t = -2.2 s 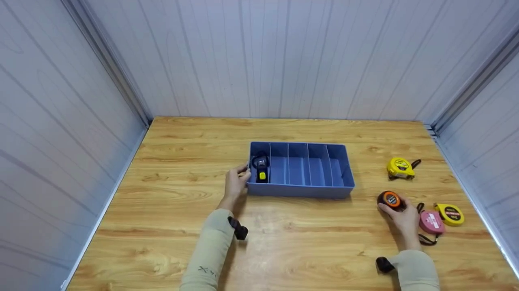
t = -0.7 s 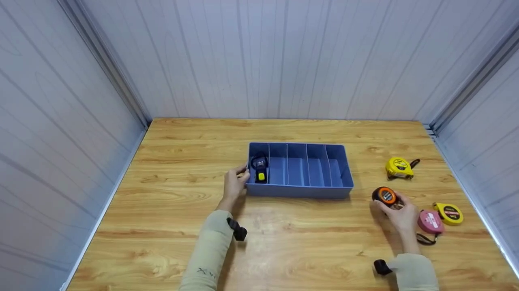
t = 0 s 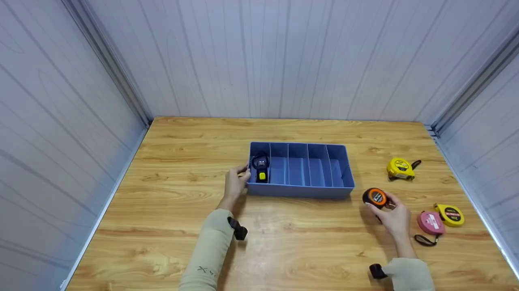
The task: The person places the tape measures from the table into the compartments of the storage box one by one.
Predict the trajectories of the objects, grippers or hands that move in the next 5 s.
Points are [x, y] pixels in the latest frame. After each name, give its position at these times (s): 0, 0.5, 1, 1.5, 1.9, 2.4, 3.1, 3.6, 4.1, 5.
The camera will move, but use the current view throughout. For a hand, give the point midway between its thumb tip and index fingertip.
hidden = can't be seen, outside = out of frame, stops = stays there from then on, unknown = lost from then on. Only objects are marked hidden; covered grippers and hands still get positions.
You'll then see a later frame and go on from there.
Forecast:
black and orange tape measure: [375, 197] [367, 196] [356, 192] [348, 191] [343, 189] [335, 185] [317, 182] [307, 180] [300, 175] [290, 166]
right hand: [372, 197] [364, 194] [353, 192] [345, 190] [340, 188] [331, 184] [313, 181] [303, 178] [295, 174] [285, 165]

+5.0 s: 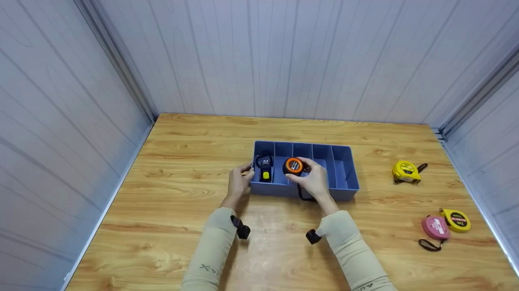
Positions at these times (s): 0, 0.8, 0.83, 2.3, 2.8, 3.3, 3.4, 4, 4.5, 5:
black and orange tape measure: [294, 167] [288, 161] [289, 161] [283, 163] [283, 164] [282, 165] [281, 165] [281, 167] stops
right hand: [289, 165] [284, 160] [284, 160] [279, 162] [279, 164] [276, 165] [276, 165] [276, 167] [278, 165] [280, 163]

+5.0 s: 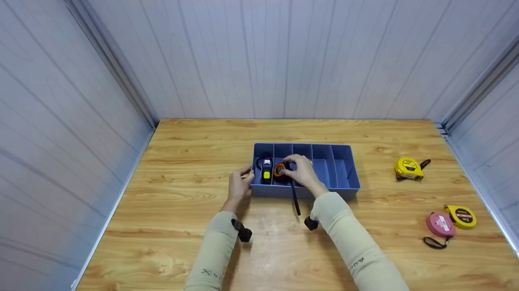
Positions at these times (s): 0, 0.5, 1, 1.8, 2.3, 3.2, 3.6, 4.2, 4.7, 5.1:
right hand: [280, 164] [285, 162] [294, 160] [321, 165] [336, 170] [362, 181] [374, 188] [391, 195] [410, 199] [427, 205]

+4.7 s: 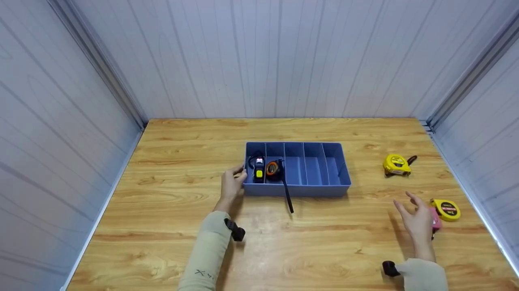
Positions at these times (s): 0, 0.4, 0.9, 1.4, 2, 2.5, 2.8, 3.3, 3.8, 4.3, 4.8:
pink tape measure: [434, 219] [434, 219] [434, 219] [434, 219] [427, 218] [428, 217] [428, 217] [428, 217] [428, 218] [429, 218] [424, 215]
right hand: [399, 194] [415, 199] [428, 204] [433, 210] [434, 215] [430, 215] [429, 216] [428, 217] [428, 216] [427, 214] [421, 212]

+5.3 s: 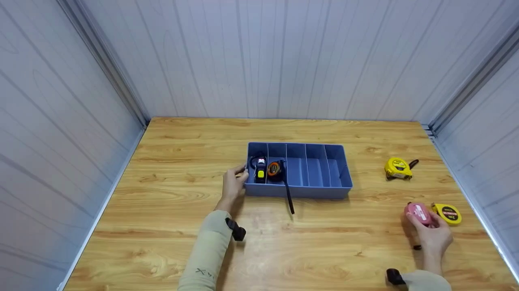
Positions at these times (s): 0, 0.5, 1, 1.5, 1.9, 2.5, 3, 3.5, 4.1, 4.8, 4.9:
pink tape measure: [418, 213] [408, 207] [396, 201] [383, 199] [374, 196] [363, 194] [353, 192] [343, 189] [333, 185] [319, 179] [317, 178]
right hand: [416, 211] [408, 204] [394, 200] [381, 196] [371, 194] [360, 192] [349, 191] [340, 187] [330, 184] [316, 178] [314, 177]

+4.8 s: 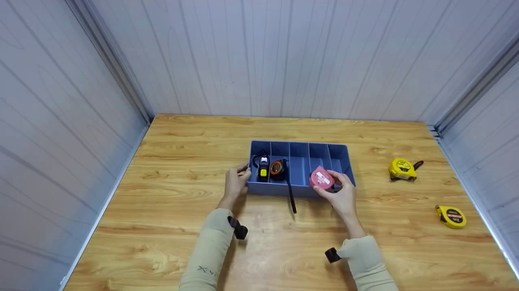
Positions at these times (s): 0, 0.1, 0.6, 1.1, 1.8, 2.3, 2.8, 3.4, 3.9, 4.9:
pink tape measure: [322, 179] [320, 178] [313, 171] [307, 166] [302, 162] stops
right hand: [319, 178] [317, 177] [310, 171] [303, 165] [299, 162] [298, 163] stops

